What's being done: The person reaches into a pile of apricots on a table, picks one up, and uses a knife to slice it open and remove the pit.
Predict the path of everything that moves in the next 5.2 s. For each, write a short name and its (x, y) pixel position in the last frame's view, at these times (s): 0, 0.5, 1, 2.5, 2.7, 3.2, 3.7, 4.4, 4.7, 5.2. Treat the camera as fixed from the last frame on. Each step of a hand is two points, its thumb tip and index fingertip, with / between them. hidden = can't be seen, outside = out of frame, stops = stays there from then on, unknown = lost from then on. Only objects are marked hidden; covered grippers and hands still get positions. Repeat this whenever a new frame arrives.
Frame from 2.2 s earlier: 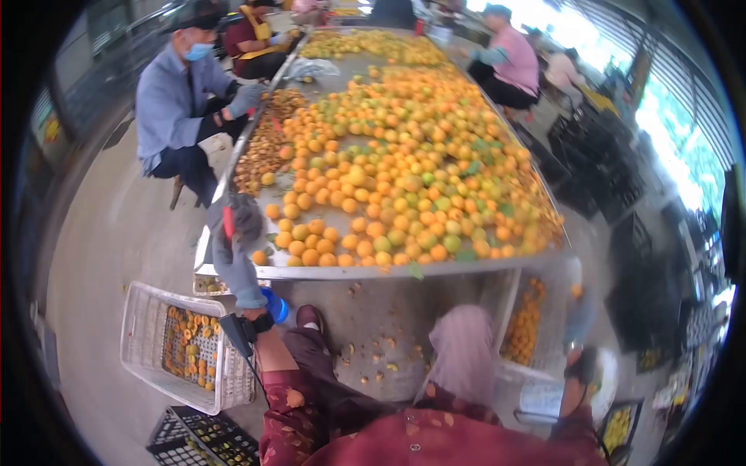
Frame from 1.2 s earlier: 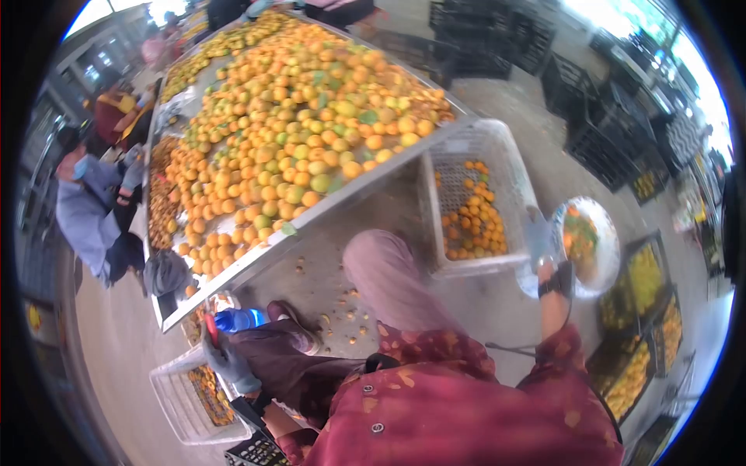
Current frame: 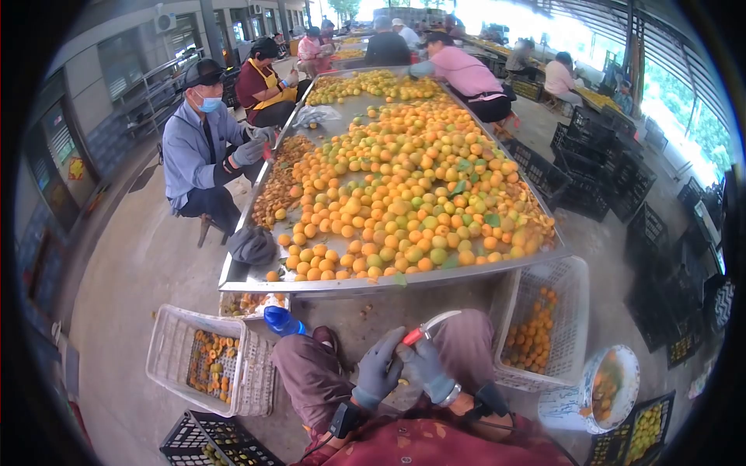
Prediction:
red-handled knife: (420, 332) (499, 297) (500, 309) (497, 309) (495, 309) (495, 307) (494, 307) (489, 302) (422, 269) (331, 233)
left hand: (401, 357)/(401, 330) (379, 337)/(374, 310) (415, 247)/(413, 223) unknown
right hand: (396, 348)/(394, 341) (491, 304)/(493, 292) (494, 314)/(501, 298) (489, 310)/(494, 299) (488, 310)/(494, 298) (489, 311)/(495, 299) (489, 311)/(496, 298) (483, 307)/(486, 297) (419, 273)/(422, 264) (377, 243)/(378, 227)

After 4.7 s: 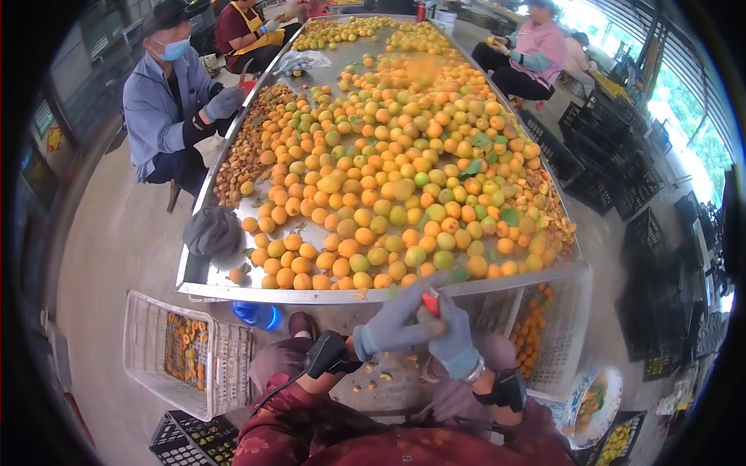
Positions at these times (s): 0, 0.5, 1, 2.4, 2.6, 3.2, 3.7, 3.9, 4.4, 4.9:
red-handled knife: (430, 302) (304, 238) (271, 221) (278, 195) (281, 196) (277, 196) (273, 196) (271, 197) (284, 207) (280, 213)
orange apricot: hidden hidden hidden (354, 142) (354, 142) (354, 142) (354, 137) (384, 129) (594, 242) hidden
yellow-orange apricot: hidden hidden hidden hidden hidden (379, 146) (387, 144) (391, 144) (585, 259) hidden
left hand: (438, 326)/(445, 288) (300, 231)/(314, 223) (256, 209)/(279, 203) (270, 187)/(291, 185) (273, 187)/(293, 186) (271, 188)/(291, 186) (267, 186)/(289, 186) (264, 188)/(285, 187) (284, 200)/(294, 191) (276, 199)/(291, 197)
right hand: (425, 306)/(430, 292) (369, 255)/(372, 229) (377, 196)/(381, 175) (411, 164)/(412, 153) (386, 153)/(385, 146) (376, 152)/(376, 143) (354, 145)/(357, 132) (380, 129)/(384, 127) (595, 240)/(601, 232) (595, 297)/(605, 289)

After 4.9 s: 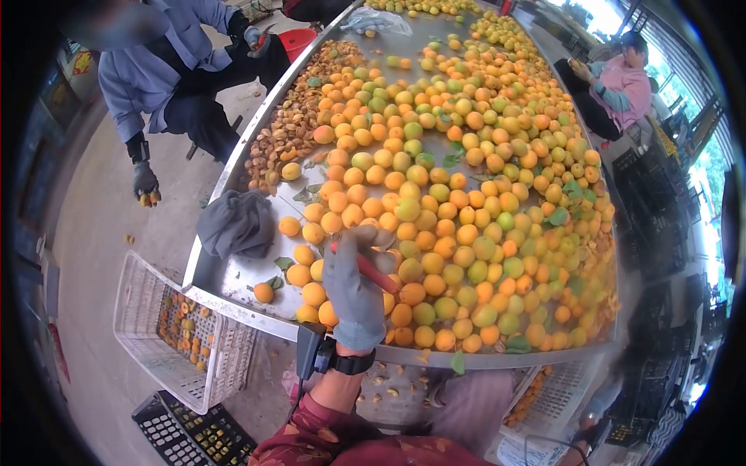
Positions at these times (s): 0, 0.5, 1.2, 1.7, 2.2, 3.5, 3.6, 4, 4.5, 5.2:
red-handled knife: (356, 260) (323, 253) (303, 248) (300, 247) (298, 243) (307, 239) (305, 239) (304, 239) (310, 238) (314, 237)
orange apricot: (458, 181) (458, 181) (415, 162) hidden hidden hidden hidden hidden hidden hidden
yellow apricot: hidden hidden hidden (424, 150) (378, 141) hidden hidden hidden hidden hidden
left hand: (355, 241)/(373, 233) (313, 237)/(338, 227) (288, 233)/(314, 222) (286, 231)/(312, 220) (287, 232)/(314, 220) (297, 227)/(318, 217) (296, 227)/(319, 217) (296, 227)/(319, 215) (306, 226)/(322, 212) (299, 225)/(328, 214)
right hand: (610, 377)/(620, 372) (472, 192)/(472, 170) (407, 171)/(418, 157) (417, 126)/(409, 131) (381, 143)/(383, 133) (406, 149)/(400, 139) (411, 160)/(405, 150) (462, 148)/(465, 149) (443, 118)/(446, 114) (457, 115)/(457, 111)

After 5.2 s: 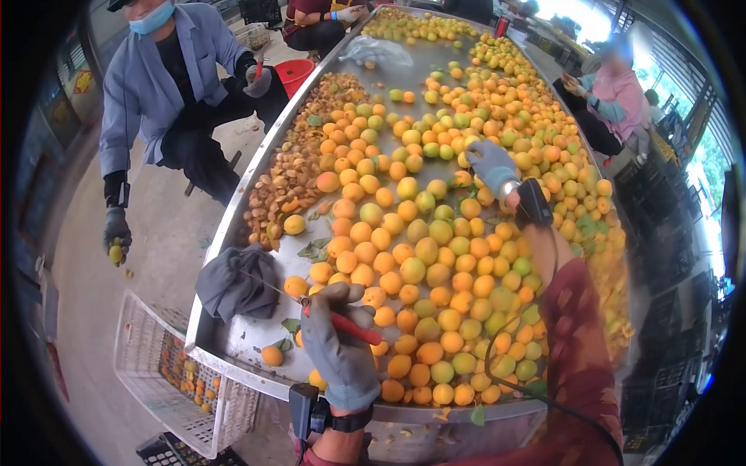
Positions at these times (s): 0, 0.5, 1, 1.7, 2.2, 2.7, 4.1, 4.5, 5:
red-handled knife: (328, 317) (328, 318) (320, 320) (342, 337) (337, 354) (328, 329) (347, 310) stops
left hand: (310, 305)/(341, 289) (312, 308)/(343, 294) (304, 309)/(335, 295) (322, 324)/(350, 306) (317, 343)/(347, 322) (310, 320)/(336, 301) (331, 299)/(356, 285) stops
right hand: (469, 156)/(468, 151) (433, 153)/(428, 136) (446, 172)/(454, 155) (620, 412)/(626, 410) (632, 384)/(642, 377) (551, 233)/(559, 208) (519, 194)/(521, 180) (483, 195)/(479, 185) (477, 204)/(483, 186)

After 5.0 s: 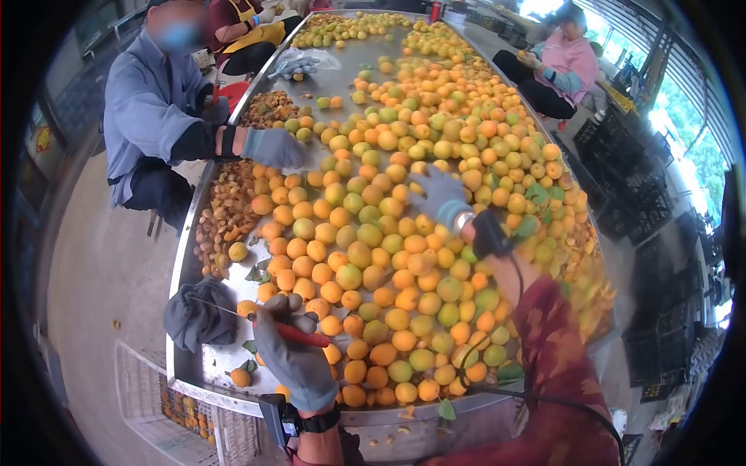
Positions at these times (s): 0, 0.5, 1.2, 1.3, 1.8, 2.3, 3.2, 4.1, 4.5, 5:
red-handled knife: (274, 326) (283, 325) (277, 328) (277, 329) (278, 331) (284, 337) (288, 347) (285, 331) (283, 326) (280, 335)
left hand: (256, 318)/(282, 302) (264, 316)/(291, 299) (260, 319)/(285, 302) (260, 321)/(285, 303) (262, 323)/(288, 306) (265, 330)/(292, 311) (270, 339)/(297, 319) (268, 322)/(293, 305) (267, 318)/(292, 301) (262, 327)/(289, 309)
right hand: (410, 197)/(415, 177) (443, 236)/(443, 216) (466, 200)/(470, 193) (460, 177)/(463, 175) (442, 193)/(450, 182) (439, 195)/(444, 178) (617, 377)/(623, 372) (480, 182)/(478, 171) (454, 175)/(461, 165) (451, 168)/(461, 159)

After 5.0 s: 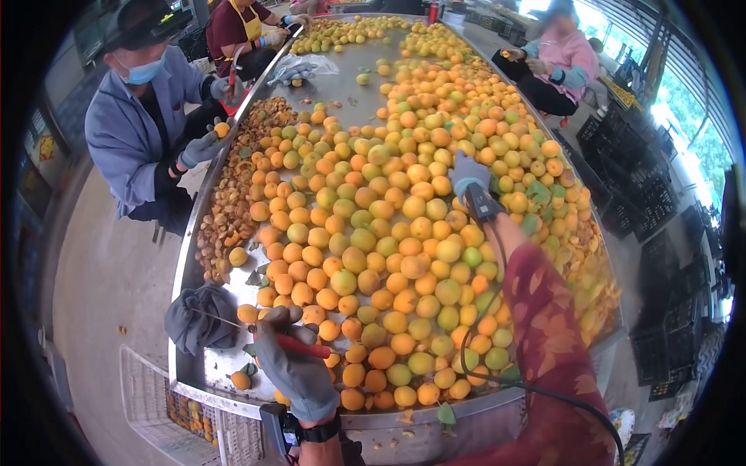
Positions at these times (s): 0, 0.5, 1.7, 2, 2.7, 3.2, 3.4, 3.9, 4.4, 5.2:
red-handled knife: (274, 338) (283, 344) (269, 332) (268, 334) (265, 342) (273, 353) (275, 356) (275, 352) (273, 338) (283, 330)
left hand: (256, 330)/(282, 312) (263, 337)/(288, 319) (252, 323)/(275, 306) (249, 327)/(272, 309) (252, 331)/(274, 315) (255, 346)/(280, 324) (258, 349)/(282, 328) (258, 343)/(279, 322) (258, 329)/(279, 312) (267, 321)/(290, 306)
right hand: (450, 169)/(459, 160) (456, 164)/(455, 156) (436, 183)/(439, 176) (446, 164)/(444, 158) (470, 189)/(485, 183) (643, 354)/(646, 349) (611, 381)/(619, 374) (614, 279)/(622, 264) (542, 159)/(558, 141) (496, 187)/(503, 167)

